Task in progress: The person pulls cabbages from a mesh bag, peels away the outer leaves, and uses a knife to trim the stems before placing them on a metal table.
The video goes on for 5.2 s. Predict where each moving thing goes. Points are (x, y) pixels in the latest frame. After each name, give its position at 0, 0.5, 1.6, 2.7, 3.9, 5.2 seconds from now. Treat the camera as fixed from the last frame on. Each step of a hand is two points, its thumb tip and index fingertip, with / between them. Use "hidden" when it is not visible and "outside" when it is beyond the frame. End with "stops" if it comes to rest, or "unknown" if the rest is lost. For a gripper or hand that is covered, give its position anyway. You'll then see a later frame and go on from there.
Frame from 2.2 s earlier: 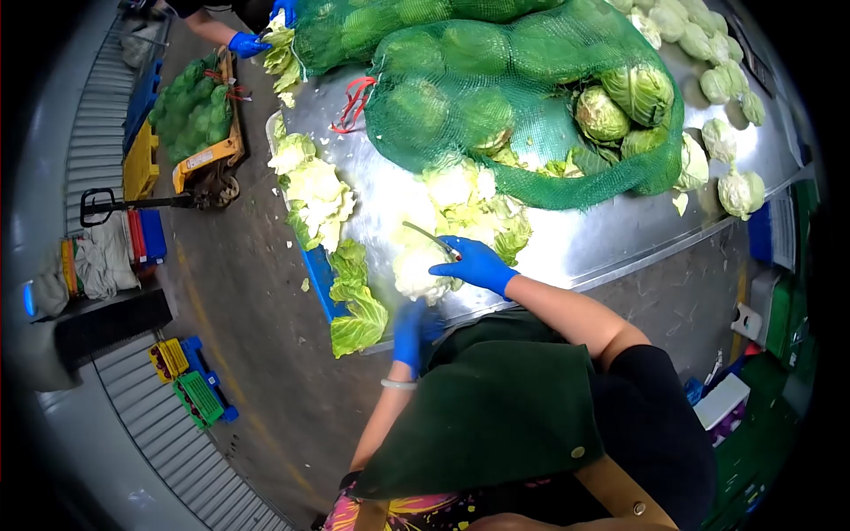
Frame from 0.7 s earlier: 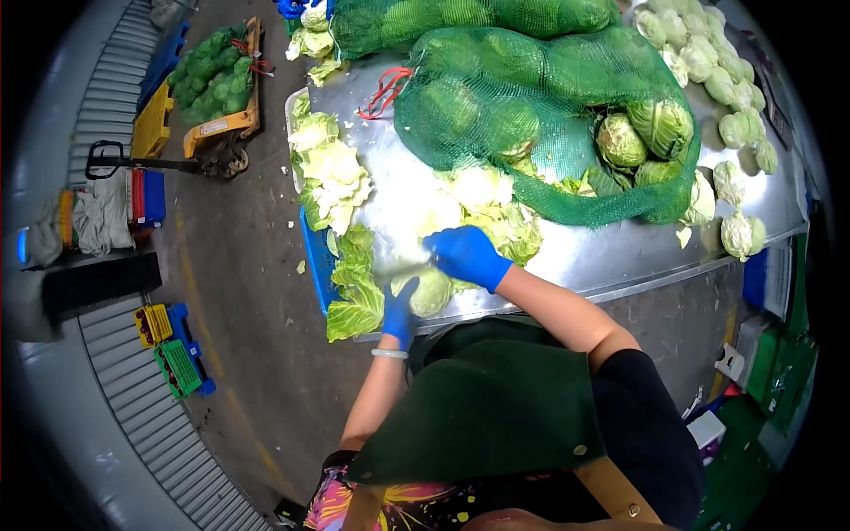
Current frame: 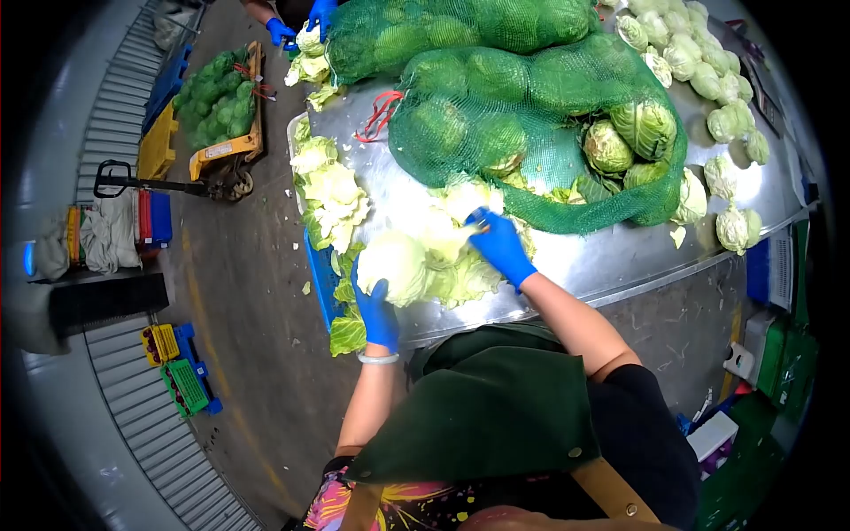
curved knife: (478, 226) (475, 197) (521, 216) (595, 248) (523, 116) (467, 271)
pale cabbage: (392, 268) (418, 272) (449, 264) (578, 249) (712, 214) (712, 214)
light green cabbage: (498, 143) (498, 143) (498, 143) (498, 143) (498, 143) (434, 275)
pile of pale cabbage leaves: (465, 246) (465, 246) (465, 246) (465, 246) (350, 228) (343, 248)
left hand: (386, 284)/(363, 261) (419, 288)/(389, 248) (457, 290)/(428, 236) (570, 264)/(559, 211) (370, 251)/(366, 229) (452, 292)/(410, 252)
right hand: (467, 240)/(466, 220) (467, 233)/(467, 201) (503, 239)/(511, 187) (585, 266)/(571, 251) (534, 141)/(531, 126) (481, 285)/(475, 273)

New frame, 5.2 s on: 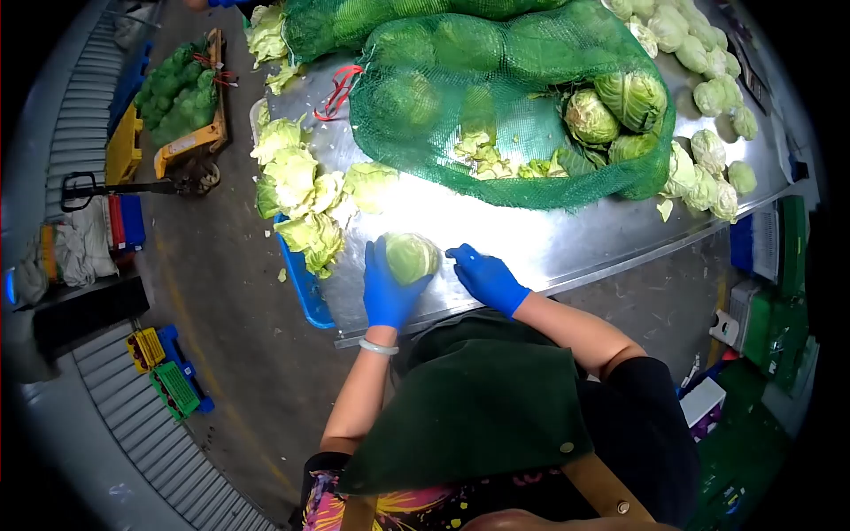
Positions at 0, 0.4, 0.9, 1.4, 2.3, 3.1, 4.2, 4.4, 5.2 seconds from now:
curved knife: (444, 255) (430, 246) (438, 252) (450, 234) (449, 217) (421, 223) (426, 242) (423, 241) (462, 166)
light green cabbage: (409, 260) (411, 253) (408, 249) (395, 285) (418, 267) (420, 268) (416, 266) (415, 264) (409, 292)
pile of green cabbage leaves: hidden hidden hidden hidden (436, 226) (421, 204) (421, 204) (421, 204) (426, 213)
left hand: (429, 278)/(380, 239) (428, 270)/(383, 231) (418, 262)/(380, 224) (402, 294)/(366, 276) (419, 280)/(389, 264) (417, 279)/(388, 252) (420, 274)/(390, 262) (423, 268)/(390, 261) (413, 312)/(384, 279)
right hand: (459, 269)/(452, 257) (444, 261)/(439, 249) (446, 261)/(444, 258) (460, 257)/(461, 255) (448, 221)/(451, 210) (434, 232)/(424, 213) (442, 259)/(434, 242) (439, 253)/(428, 235) (445, 200)/(451, 190)

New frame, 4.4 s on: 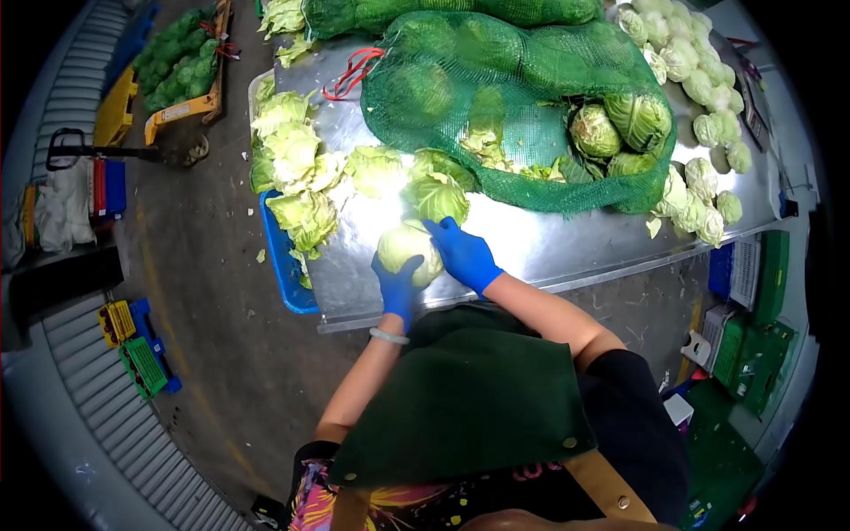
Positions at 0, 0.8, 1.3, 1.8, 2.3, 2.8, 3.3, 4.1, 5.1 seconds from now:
curved knife: (422, 230) (469, 161) (425, 227) (406, 238) (429, 222) (407, 255) (401, 242) (416, 222) (419, 232)
light green cabbage: (409, 254) (402, 282) (409, 263) (405, 261) (402, 276) (397, 282) (390, 288) (408, 254) (405, 246)
pile of green cabbage leaves: (438, 190) (437, 192) (461, 194) stops
left hand: (421, 257)/(385, 247) (406, 300)/(379, 265) (405, 276)/(378, 252) (414, 259)/(373, 235) (410, 300)/(374, 256) (373, 286)/(370, 262) (364, 278)/(358, 270) (406, 273)/(373, 254) (413, 251)/(378, 221)
right hand: (437, 244)/(428, 224) (448, 192)/(454, 184) (417, 249)/(423, 228) (423, 249)/(412, 229) (434, 221)/(432, 201) (413, 292)/(412, 257) (412, 272)/(400, 259) (417, 254)/(414, 221) (445, 244)/(424, 222)

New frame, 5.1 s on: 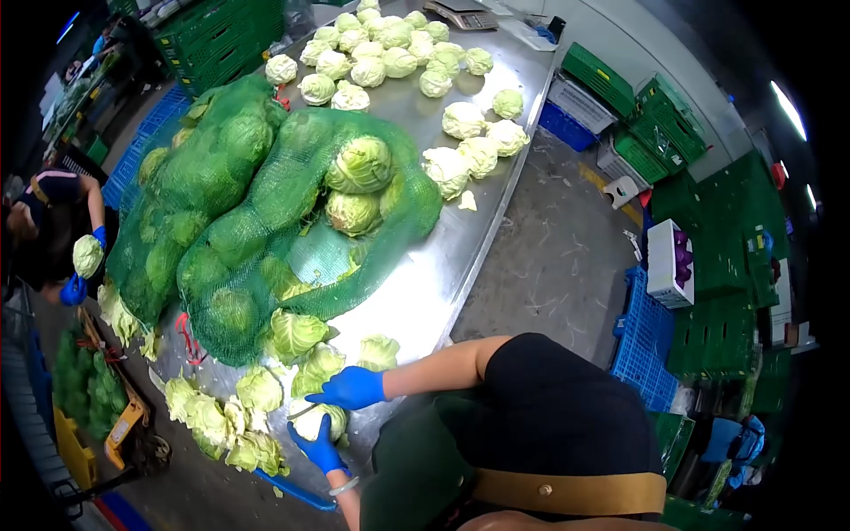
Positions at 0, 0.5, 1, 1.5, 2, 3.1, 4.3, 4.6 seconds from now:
curved knife: (309, 408) (297, 383) (304, 404) (291, 423) (316, 344) (409, 268) (319, 390) (306, 366)
light green cabbage: (319, 419) (319, 418) (330, 440) (300, 433) (305, 435) (365, 286) (320, 395) (333, 398)
left hand: (324, 419)/(290, 420) (330, 421)/(291, 424) (333, 442)/(308, 443) (323, 432)/(271, 431) (319, 452)/(278, 436) (383, 317)/(329, 279) (342, 399)/(296, 403) (356, 409)/(306, 406)
right hand: (332, 398)/(306, 399) (306, 391)/(297, 381) (312, 406)/(303, 396) (307, 437)/(281, 407) (323, 350)/(323, 340) (395, 302)/(391, 276) (351, 379)/(318, 381) (320, 371)/(307, 360)

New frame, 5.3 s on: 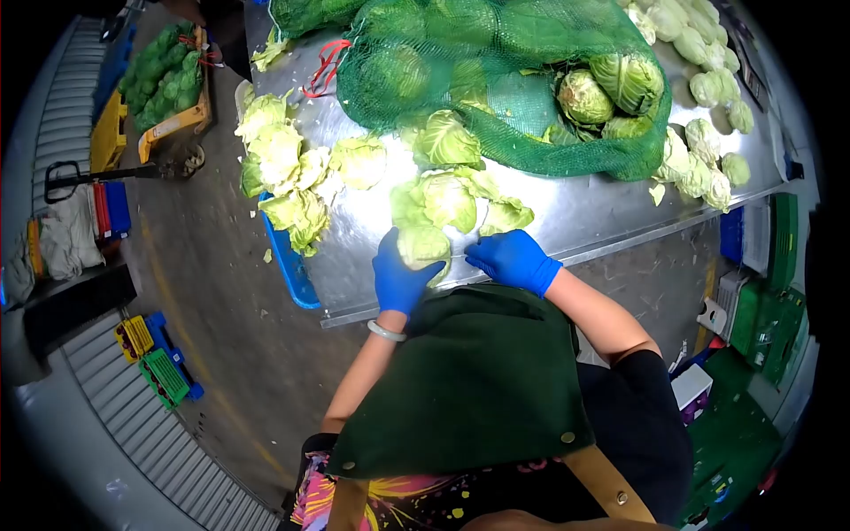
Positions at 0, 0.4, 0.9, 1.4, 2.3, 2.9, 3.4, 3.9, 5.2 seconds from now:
curved knife: (460, 255) (473, 198) (398, 225) (378, 230) (497, 131) (513, 142) (582, 243) (716, 226) (641, 88)
light green cabbage: (424, 248) (427, 249) (397, 264) (370, 240) (373, 228) (379, 216) (548, 197) (710, 195) (744, 184)
large leafy green cabbage: (628, 82) (628, 82) (628, 82) (628, 82) (628, 82) (628, 82) (628, 82) (628, 82) (604, 56)
pile of green cabbage leaves: (452, 190) (452, 190) (452, 190) (452, 190) (452, 190) (452, 190) (452, 190) (463, 197) (332, 214)
left hand: (439, 265)/(394, 232) (442, 267)/(400, 230) (412, 282)/(378, 249) (373, 261)/(333, 225) (347, 238)/(341, 211) (346, 211)/(377, 197) (527, 256)/(532, 224) (515, 256)/(517, 231) (543, 83)/(536, 70)
right hand: (473, 260)/(478, 256) (473, 216)/(476, 211) (407, 242)/(413, 232) (389, 263)/(390, 205) (473, 144)/(482, 128) (488, 176)/(492, 145) (589, 220)/(574, 201) (727, 212)/(721, 205) (629, 97)/(644, 83)

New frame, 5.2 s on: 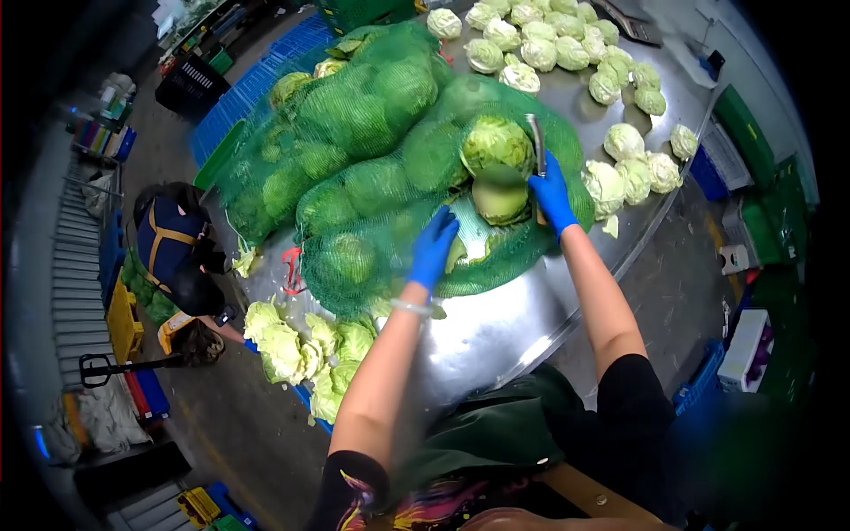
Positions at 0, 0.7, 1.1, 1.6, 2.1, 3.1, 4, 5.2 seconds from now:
curved knife: (539, 157) (514, 284) (437, 347) (422, 382) (425, 375) (447, 356) (416, 353) (399, 339)
large leafy green cabbage: (497, 149) (456, 236) (412, 381) (401, 395) (404, 388) (398, 403) (419, 394) (420, 375)
left hand: (452, 224)/(445, 209) (416, 240)/(438, 233) (382, 381)/(384, 372) (421, 400)/(367, 383) (427, 394)/(371, 374) (410, 416)/(368, 398) (416, 406)/(391, 394) (428, 382)/(387, 371)
right hand: (533, 175)/(540, 149) (508, 291)/(494, 267) (433, 374)/(434, 357) (456, 393)/(442, 383) (443, 384)/(437, 377) (460, 371)/(462, 366) (434, 359)/(434, 347) (422, 350)/(416, 335)

